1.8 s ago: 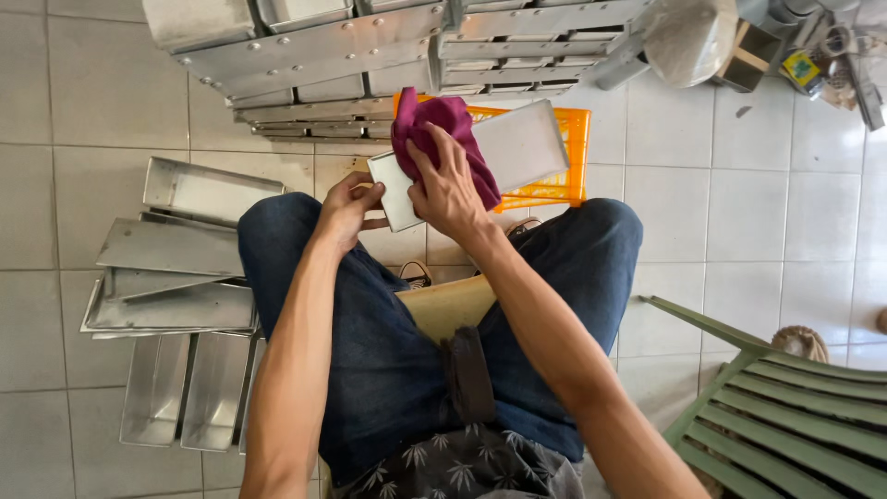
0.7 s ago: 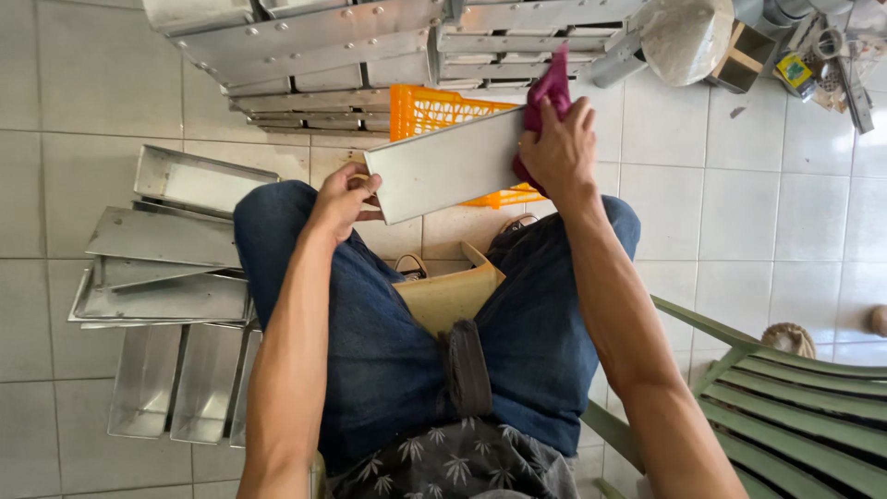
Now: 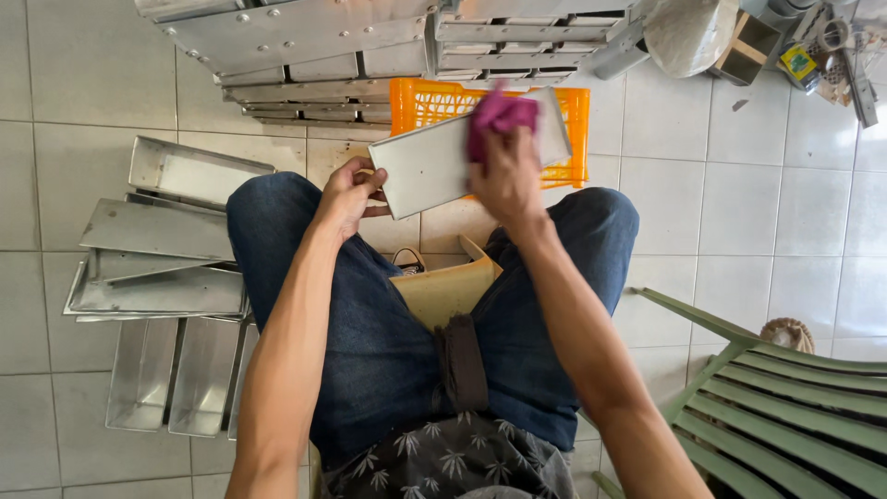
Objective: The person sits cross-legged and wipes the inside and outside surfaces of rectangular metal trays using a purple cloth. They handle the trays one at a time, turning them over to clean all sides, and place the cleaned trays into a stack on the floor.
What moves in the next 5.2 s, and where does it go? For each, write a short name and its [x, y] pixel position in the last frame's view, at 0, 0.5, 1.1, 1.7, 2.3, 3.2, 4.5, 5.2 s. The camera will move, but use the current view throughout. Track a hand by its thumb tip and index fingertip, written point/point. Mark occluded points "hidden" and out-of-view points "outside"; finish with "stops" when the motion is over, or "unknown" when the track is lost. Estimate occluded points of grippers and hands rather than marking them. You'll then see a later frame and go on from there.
purple cloth: [500, 122] [501, 109] [392, 150] [394, 152] [629, 148] [538, 111] [415, 132] [430, 132]
flat rectangular metal tray lid: [468, 154] [465, 149] [468, 147] [481, 155] [528, 92] [473, 142] stops
left hand: [390, 175]/[388, 173] [386, 177]/[386, 173] [384, 184]/[389, 180] [382, 183]/[391, 178] [408, 186]/[399, 179] [370, 171]/[388, 188] [383, 186]/[391, 197] [386, 185]/[391, 195]
right hand: [481, 173]/[486, 139] [493, 134]/[500, 115] [383, 185]/[387, 164] [374, 196]/[378, 170] [612, 126]/[612, 125] [506, 142]/[527, 109] [404, 165]/[404, 139] [421, 165]/[424, 141]

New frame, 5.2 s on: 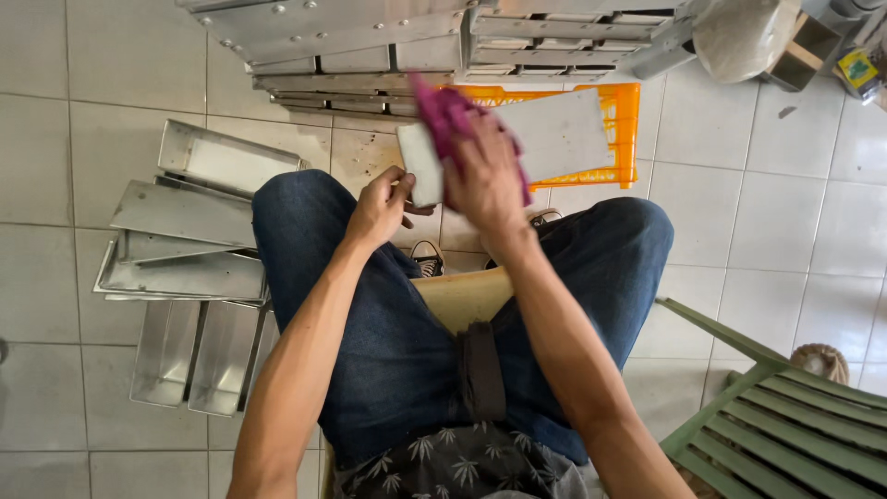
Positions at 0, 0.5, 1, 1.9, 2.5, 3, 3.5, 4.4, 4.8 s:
purple cloth: [463, 132] [637, 123] [653, 154] [438, 163] [543, 85] [530, 97] [443, 153] [624, 114] [582, 162]
flat rectangular metal tray lid: [506, 144] [521, 125] [505, 176] [501, 140] [495, 147] [491, 148] [500, 136] [477, 149] [464, 149]
left hand: [413, 183]/[418, 194] [415, 187]/[410, 140] [447, 249]/[461, 242] [411, 183]/[410, 170] [417, 183]/[417, 175] [415, 185]/[413, 181] [423, 186]/[416, 182] [381, 166]/[372, 169] [354, 134]/[318, 110]
right hand: [452, 165]/[456, 141] [655, 139]/[649, 128] [690, 151]/[681, 140] [424, 207]/[425, 180] [513, 128]/[528, 101] [502, 132]/[510, 115] [420, 201]/[427, 175] [632, 134]/[640, 113] [586, 146]/[582, 180]

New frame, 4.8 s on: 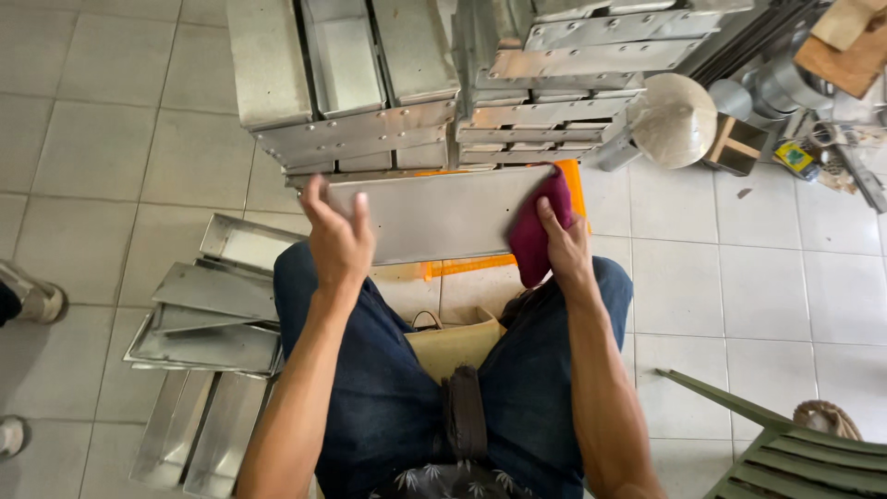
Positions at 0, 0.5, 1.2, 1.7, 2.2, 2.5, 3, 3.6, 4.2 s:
purple cloth: [538, 226] [486, 276] [436, 257] [544, 164] [510, 131] [453, 214] [524, 260] [471, 260] [499, 160]
flat rectangular metal tray lid: [441, 216] [467, 181] [387, 153] [454, 191] [467, 235] [429, 207] [469, 226] [436, 208] [472, 250]
left hand: [357, 205]/[332, 190] [476, 229]/[462, 200] [404, 245]/[390, 205] [453, 291]/[447, 240] [458, 332]/[462, 283] [453, 305]/[451, 258] [462, 307]/[448, 250] [443, 277]/[444, 241] [451, 279]/[450, 235]
right hand: [538, 213]/[540, 240] [487, 308]/[488, 296] [454, 295]/[431, 265] [521, 216]/[564, 176] [498, 171]/[510, 140] [459, 255]/[447, 225] [497, 249]/[506, 258] [487, 264]/[484, 253] [478, 155]/[491, 155]

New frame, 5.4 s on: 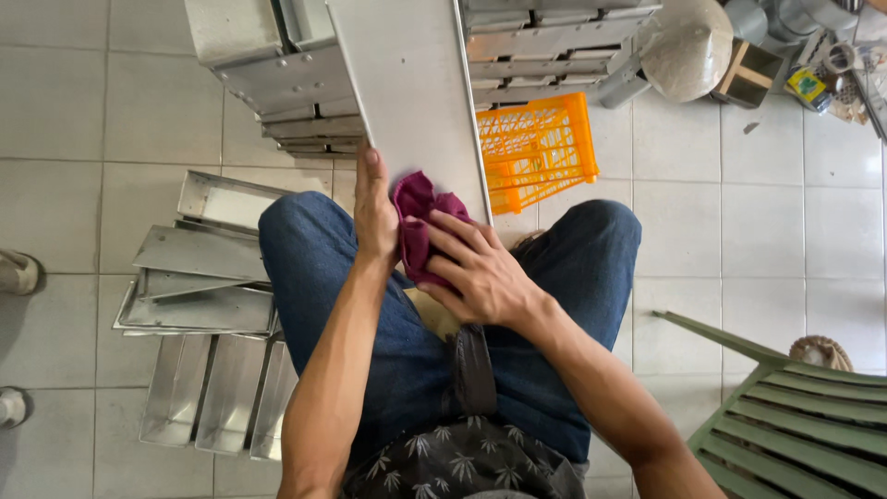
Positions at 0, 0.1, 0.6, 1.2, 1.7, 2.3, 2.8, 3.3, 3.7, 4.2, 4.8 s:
purple cloth: [424, 225] [431, 200] [422, 226] [437, 149] [382, 209] [414, 203] [430, 216] [448, 162] [482, 295] [482, 232] [489, 120]
flat rectangular metal tray lid: [413, 118] [410, 103] [370, 129] [421, 194] [415, 166] [413, 170] [410, 170] [483, 223] [422, 148] [431, 136] [453, 165]
left hand: [367, 168]/[366, 146] [372, 170]/[369, 143] [337, 155]/[329, 144] [436, 193]/[437, 156] [488, 185]/[506, 192] [484, 204]/[501, 215] [486, 176]/[495, 187] [451, 204]/[457, 223] [374, 157]/[385, 171] [472, 185]/[427, 142] [431, 198]/[472, 177]
right hand: [416, 287]/[427, 271] [423, 266]/[426, 244] [436, 264]/[428, 245] [436, 152]/[450, 109] [364, 274]/[356, 224] [382, 273]/[384, 224] [422, 233]/[437, 188] [509, 163]/[482, 163] [456, 244]/[452, 235] [460, 258]/[477, 251] [453, 146]/[458, 116]

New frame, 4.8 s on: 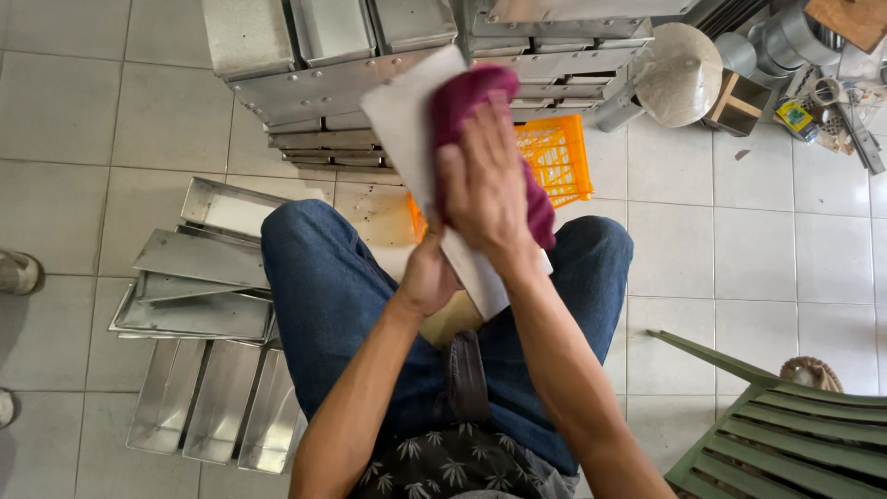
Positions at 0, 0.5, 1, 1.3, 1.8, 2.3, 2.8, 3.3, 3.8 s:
purple cloth: [485, 139] [515, 230] [429, 229] [457, 156] [427, 277] [266, 268] [280, 272] [385, 283] [400, 314]
flat rectangular metal tray lid: [450, 180] [430, 165] [422, 161] [443, 217] [299, 153] outside [116, 370] [200, 231] [213, 212]
left hand: [429, 210]/[469, 192] [391, 188]/[407, 171] [414, 189]/[443, 172] [419, 216]/[463, 207] [276, 167]/[322, 134] [80, 358]/[8, 415] [159, 338]/[134, 390] [222, 206]/[191, 260] [241, 226]/[207, 243]
right hand: [451, 162]/[456, 134] [519, 197]/[517, 196] [434, 258]/[422, 234] [439, 157]/[454, 117] [444, 260]/[442, 249] [270, 214]/[244, 213] [264, 229]/[250, 235] [401, 154]/[387, 162] [451, 160]/[437, 169]

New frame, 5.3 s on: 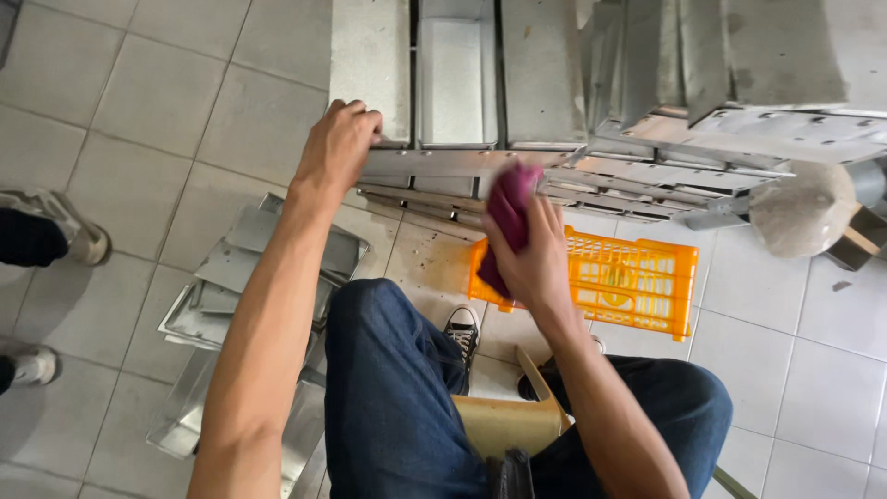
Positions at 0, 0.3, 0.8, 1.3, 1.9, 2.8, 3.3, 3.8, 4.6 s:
purple cloth: [509, 215] [503, 171] [505, 172] [506, 170] [504, 164] [509, 168] [515, 174] [516, 169] [518, 167]
flat rectangular metal tray lid: [370, 67] [371, 67] [372, 74] [376, 57] [378, 35] [397, 21] [400, 5] [398, 4] outside
left hand: [378, 150]/[378, 152] [370, 157]/[379, 153] [367, 152]/[382, 144] [372, 123]/[385, 110] [376, 67]/[393, 51] [400, 54]/[411, 30] [420, 53]/[422, 42] [418, 34]/[423, 31] [397, 16]/outside
right hand: [485, 234]/[510, 221] [459, 172]/[447, 150] [463, 165]/[446, 157] [467, 171]/[448, 156] [466, 169]/[448, 151] [470, 169]/[459, 150] [477, 176]/[460, 156] [473, 181]/[463, 155] [479, 185]/[462, 156]

